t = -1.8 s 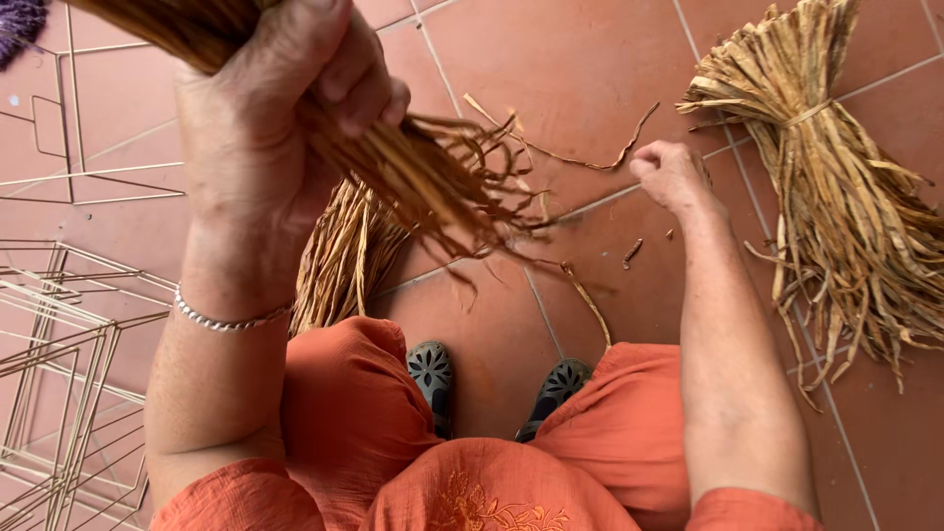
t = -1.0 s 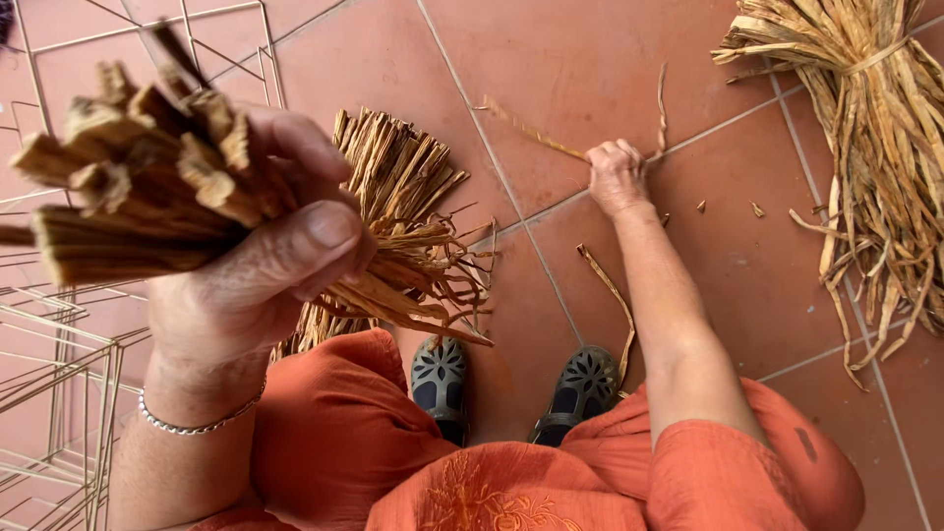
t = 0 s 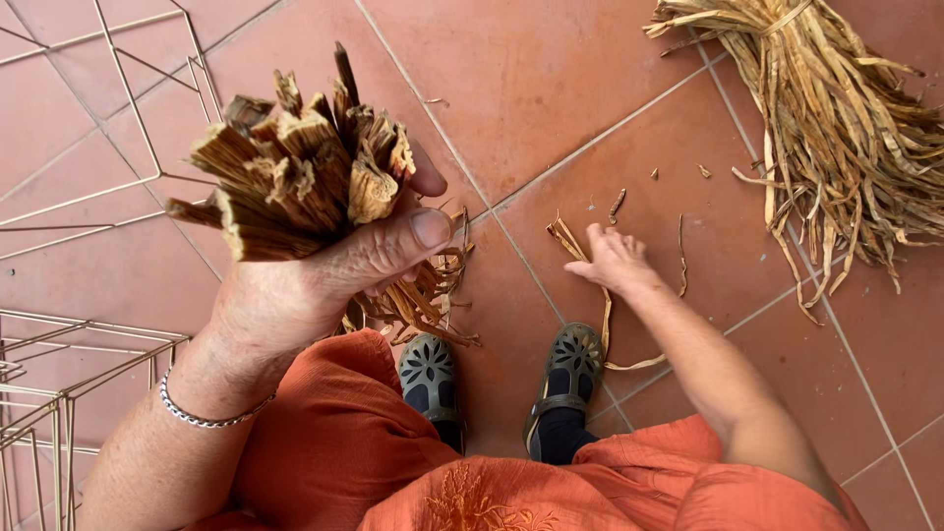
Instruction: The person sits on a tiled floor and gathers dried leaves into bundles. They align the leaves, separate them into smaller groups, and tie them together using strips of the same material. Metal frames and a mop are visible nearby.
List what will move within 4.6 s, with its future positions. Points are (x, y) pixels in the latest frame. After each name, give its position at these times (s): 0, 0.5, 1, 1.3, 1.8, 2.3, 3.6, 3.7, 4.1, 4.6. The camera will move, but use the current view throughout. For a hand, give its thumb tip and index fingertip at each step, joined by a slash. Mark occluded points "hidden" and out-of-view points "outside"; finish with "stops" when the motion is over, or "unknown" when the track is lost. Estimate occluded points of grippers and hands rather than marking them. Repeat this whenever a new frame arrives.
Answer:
handful of dried leaves: (339, 207) (369, 241) (359, 273) (352, 264) (352, 257) (342, 250) (243, 337) (262, 291) (275, 261) hidden
bundle of dried leaves with dark tips: (361, 307) (361, 307) (361, 307) (361, 307) (361, 307) (361, 307) (361, 307) (361, 307) (361, 307) (116, 284)
thin dried leaf strand: (627, 273) (574, 252) hidden hidden hidden hidden hidden hidden hidden hidden
dried leaf strip: (606, 317) (554, 293) hidden hidden hidden (341, 380) (499, 174) (495, 189) (469, 191) (443, 184)
left hand: (433, 224)/(416, 174) (439, 198)/(432, 195) (390, 188)/(406, 159) (372, 182)/(392, 163) (362, 161)/(375, 135) (364, 157)/(361, 130) (273, 247)/(239, 248) (295, 215)/(246, 224) (348, 198)/(295, 192) (340, 234)/(261, 185)
right hand: (573, 265)/(599, 233) (544, 208)/(561, 202) (390, 196)/(404, 179) (401, 187)/(396, 169) (390, 184)/(375, 143) (378, 183)/(381, 161) (485, 163)/(491, 146) (482, 172)/(487, 159) (468, 192)/(475, 187) (445, 188)/(452, 173)

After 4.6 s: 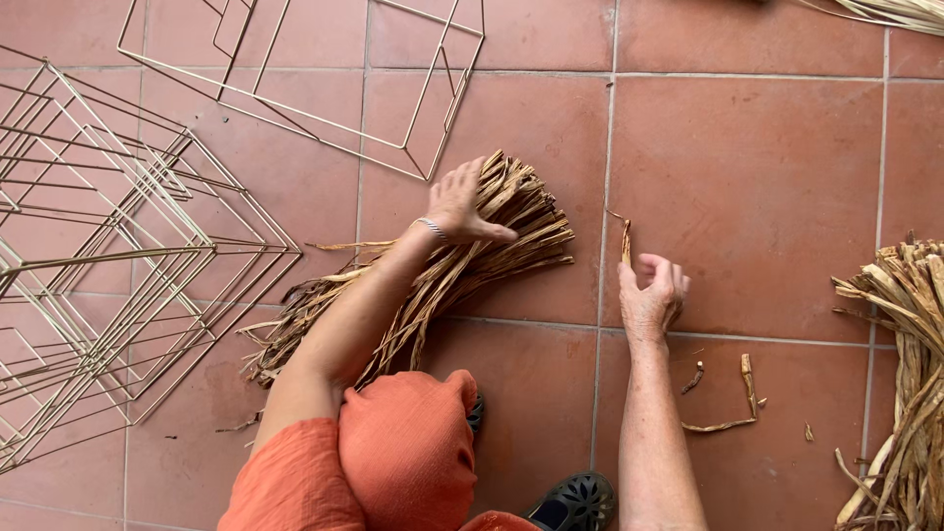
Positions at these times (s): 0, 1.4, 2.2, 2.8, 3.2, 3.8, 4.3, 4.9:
bundle of dried leaves with dark tips: (428, 273) (386, 228) (370, 270) (332, 386) (316, 360) (294, 317) (343, 320) (362, 315)
dried leaf strip: (627, 265) (625, 264) (647, 307) (539, 246) (546, 246) (525, 300) (548, 323) (549, 316)
left hand: (510, 243)/(478, 157) (504, 265)/(500, 192) (502, 239)/(501, 185) (531, 320)/(548, 250) (535, 318)/(559, 250) (519, 290)/(516, 219) (537, 302)/(544, 258) (530, 336)/(534, 286)
right hand: (624, 267)/(641, 260) (590, 271)/(593, 275) (643, 309)/(653, 313) (558, 277)/(561, 259) (579, 267)/(574, 251) (538, 329)/(533, 327) (533, 318)/(532, 300) (524, 286)/(525, 275)

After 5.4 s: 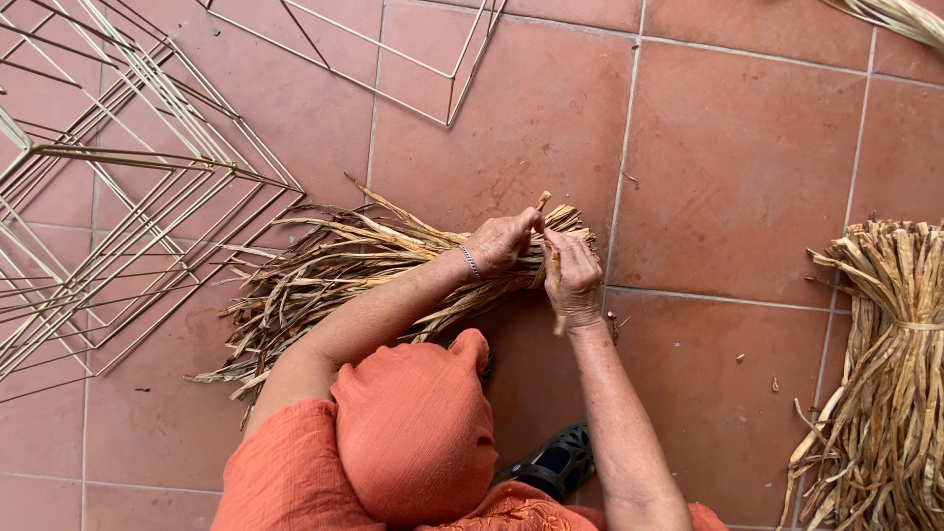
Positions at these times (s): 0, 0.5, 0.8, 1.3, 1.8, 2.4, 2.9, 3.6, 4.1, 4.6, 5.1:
bundle of dried leaves with dark tips: (413, 265) (411, 264) (413, 264) (413, 267) (415, 279) (423, 278) (458, 263) (477, 264) (425, 268) (412, 284) (425, 261)
dried leaf strip: (549, 251) (541, 234) (539, 230) (535, 241) (527, 250) (515, 255) (537, 238) (533, 242) (512, 246) (504, 254) (553, 234)
left hand: (529, 239)/(537, 226) (523, 248)/(539, 212) (524, 245)/(537, 214) (524, 265)/(528, 245) (521, 249)/(507, 244) (491, 223)/(474, 218) (533, 181)/(529, 188) (528, 164)/(519, 181) (523, 188)/(508, 197) (509, 188)/(498, 198) (510, 276)/(506, 189)
right hand: (545, 243)/(547, 229) (545, 233)/(550, 222) (545, 236)/(548, 231) (541, 243)/(537, 252) (535, 256)/(546, 265) (536, 286)/(546, 295) (533, 243)/(528, 246) (537, 261)/(527, 231) (513, 261)/(505, 263) (509, 275)/(500, 277) (657, 255)/(663, 236)

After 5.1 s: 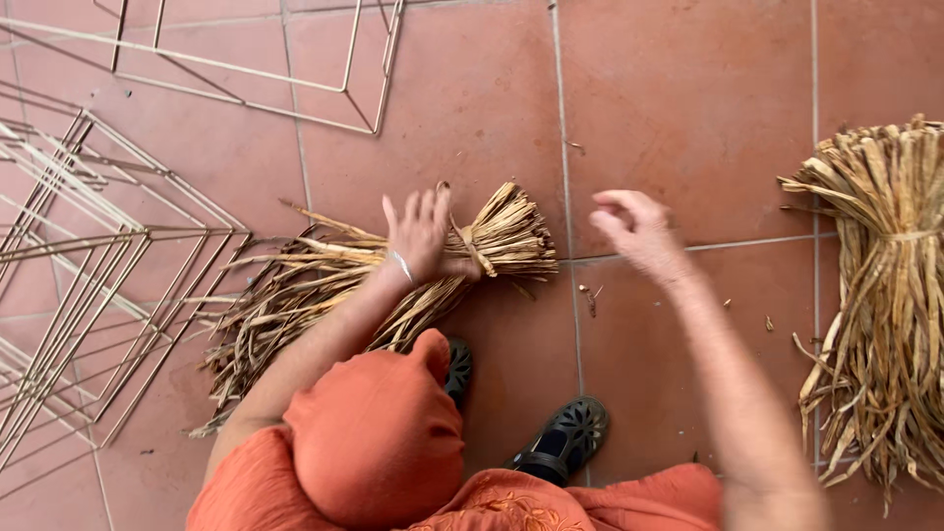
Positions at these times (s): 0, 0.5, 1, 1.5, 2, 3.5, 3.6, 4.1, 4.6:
bundle of dried leaves with dark tips: (383, 288) (386, 247) (415, 213) (339, 218) stops
tied bundle of pale dried leaves: (885, 295) (915, 287) (892, 313) outside outside (444, 196) (447, 188) (434, 188) (416, 199)
left hand: (470, 278)/(441, 196) (475, 245)/(490, 173) (501, 234)/(505, 143) (579, 206)/(582, 151) outside (423, 224)/(421, 161) (419, 219)/(418, 163) (402, 233)/(411, 172) (390, 245)/(386, 175)
right hand: (593, 218)/(595, 198) (848, 261)/(912, 237) (858, 244)/outside outside outside (633, 213)/(626, 207) (632, 218)/(627, 213) (718, 232)/(733, 215) (805, 229)/outside

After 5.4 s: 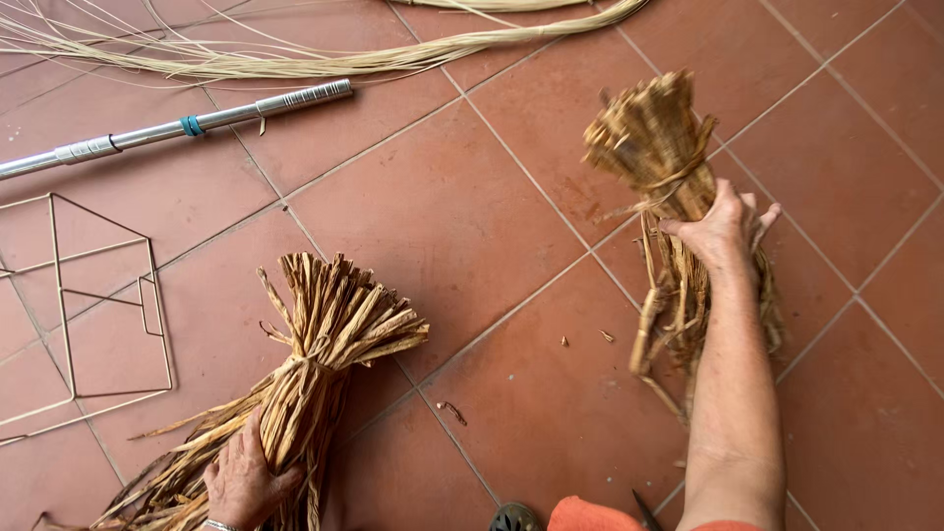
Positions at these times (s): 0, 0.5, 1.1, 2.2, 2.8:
tied bundle of pale dried leaves: (288, 413) (240, 524) (240, 524) (240, 524) (223, 430)
dried leaf bundle with wide band: (686, 229) (744, 280) outside (263, 418) (256, 410)
left hand: (301, 473)/(251, 405) (338, 467)/(274, 310) (309, 504)/(286, 332) (263, 435)/(238, 378) (243, 366)/(241, 399)
right hand: (659, 227)/(712, 186) (750, 234)/(796, 127) outside/(242, 274) (334, 474)/(349, 477) (330, 437)/(341, 428)

